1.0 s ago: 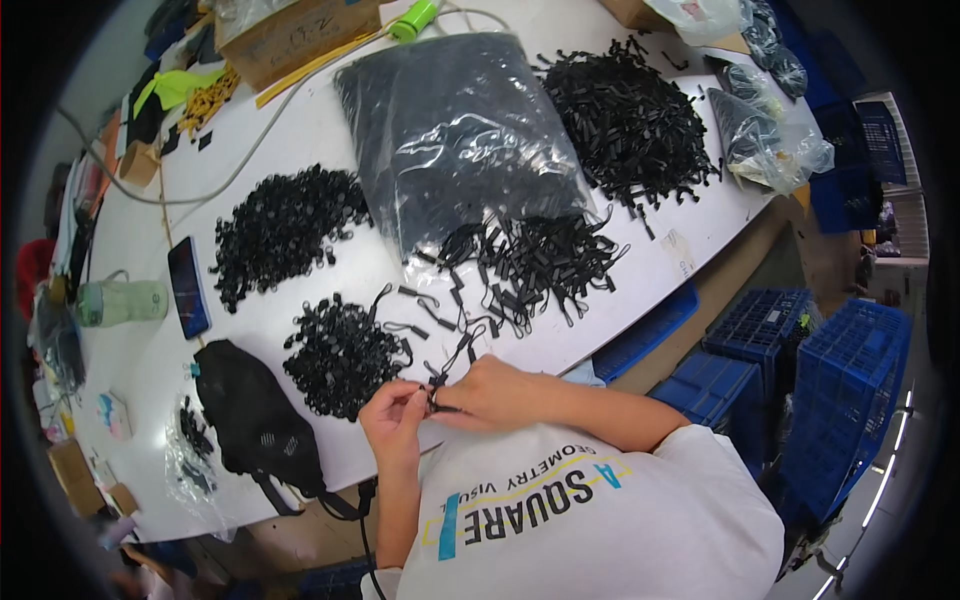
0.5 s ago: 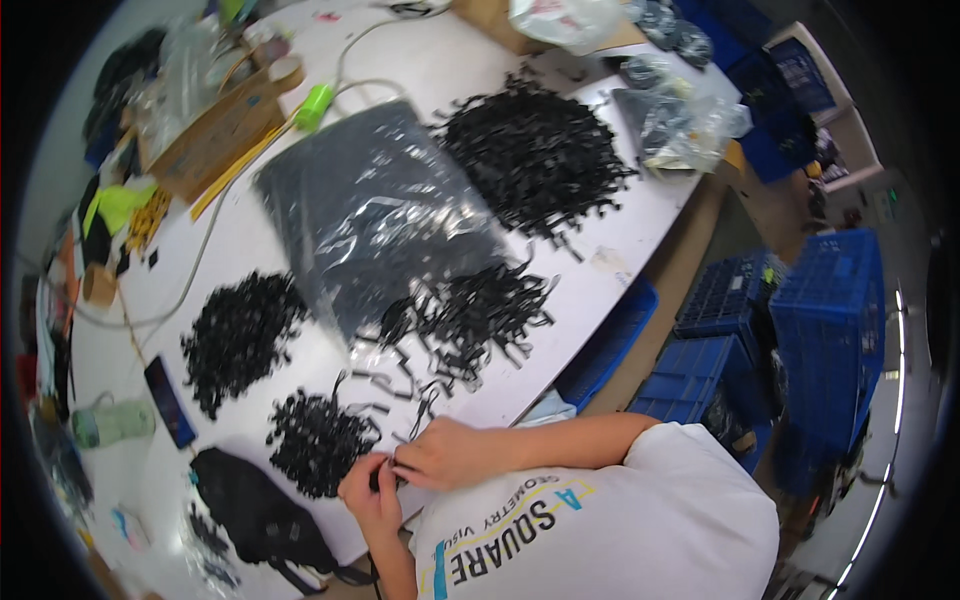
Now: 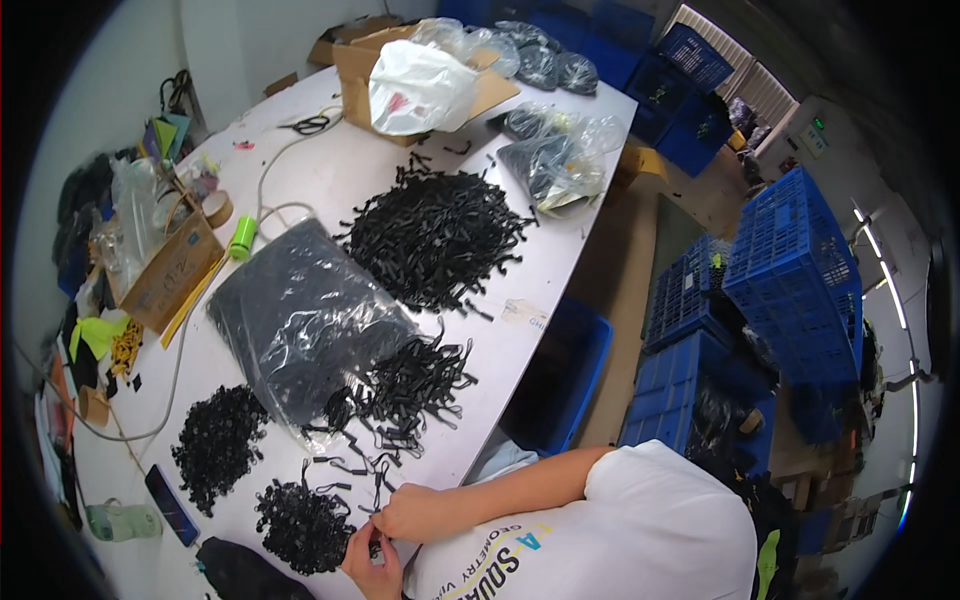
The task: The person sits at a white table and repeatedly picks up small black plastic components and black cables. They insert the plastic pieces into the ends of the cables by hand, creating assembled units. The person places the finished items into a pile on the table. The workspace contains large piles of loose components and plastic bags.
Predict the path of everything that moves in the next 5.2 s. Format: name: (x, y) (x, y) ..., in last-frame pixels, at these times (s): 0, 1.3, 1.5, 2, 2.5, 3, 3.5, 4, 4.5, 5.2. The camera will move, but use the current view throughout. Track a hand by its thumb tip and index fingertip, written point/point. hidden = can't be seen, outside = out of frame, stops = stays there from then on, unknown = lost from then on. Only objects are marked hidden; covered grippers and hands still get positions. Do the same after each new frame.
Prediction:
black zipper pull cord: (375, 532) (369, 538) (379, 533) (394, 519) (426, 453) (446, 461) (430, 449) (469, 475) (477, 479) hidden
black zipper pull cord: hidden hidden hidden hidden hidden hidden hidden (426, 457) (427, 465) (408, 486)
left hand: (380, 538)/(372, 526) (358, 539)/(352, 545) (363, 533)/(366, 535) (371, 535)/(367, 540) (293, 564)/(312, 550) (364, 541)/(354, 547) (362, 546)/(353, 552) (390, 553)/(369, 544) (379, 557)/(366, 565) (377, 567)/(368, 569)
right hand: (400, 532)/(397, 523) (380, 544)/(389, 532) (388, 538)/(401, 527) (400, 521)/(410, 510) (395, 418)/(395, 429) (402, 435)/(392, 435) (402, 414)/(386, 431) (418, 439)/(432, 463) (426, 461)/(439, 470) (402, 491)/(398, 491)

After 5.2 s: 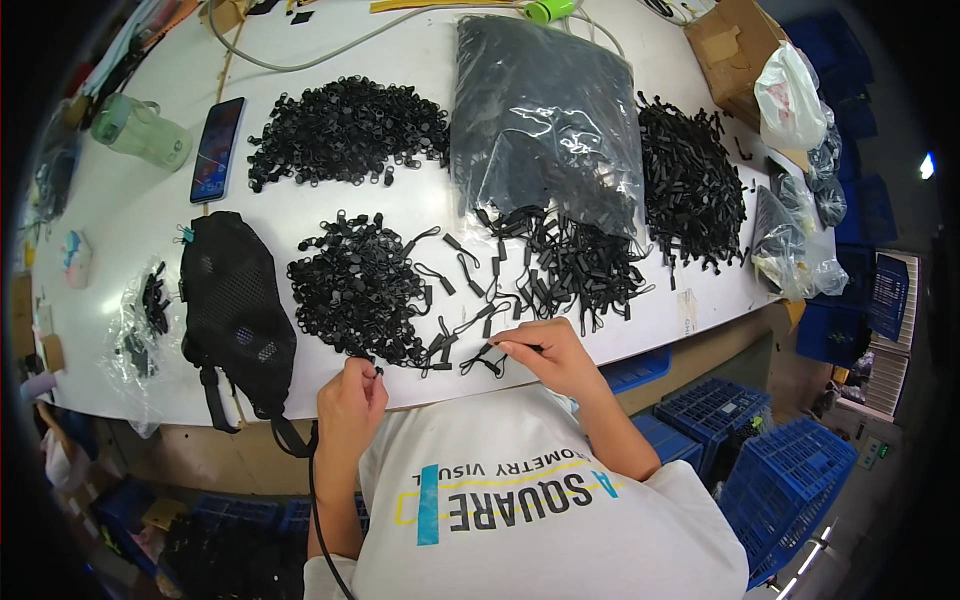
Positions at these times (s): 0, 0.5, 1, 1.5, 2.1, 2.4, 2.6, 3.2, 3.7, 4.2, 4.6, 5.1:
black zipper pull cord: (510, 345) (469, 394) (465, 410) (471, 393) (460, 377) (471, 363) (473, 359) (467, 339) (458, 346) (458, 332) stops
small black plastic slider: (377, 369) (461, 394) (461, 412) (465, 398) (445, 372) (449, 359) (453, 351) (442, 339) (451, 350) (450, 333) stops
left hand: (380, 380)/(371, 375) (442, 400)/(448, 397) (441, 412)/(448, 410) (455, 399)/(458, 399) (443, 357)/(431, 374) (446, 349)/(452, 338) (451, 342)/(459, 329) (451, 335)/(448, 326) (455, 348)/(460, 332) (448, 330)/(448, 322) (448, 333)/(442, 330) (454, 338)/(452, 338)
right hand: (501, 345)/(492, 339) (481, 397)/(472, 388) (471, 415)/(468, 407) (472, 408)/(468, 400) (459, 389)/(474, 380) (460, 378)/(464, 368) (460, 373)/(458, 367) (455, 354)/(460, 342) (456, 356)/(465, 345) (462, 343)/(474, 337) (450, 353)/(464, 346) (456, 344)/(463, 339)

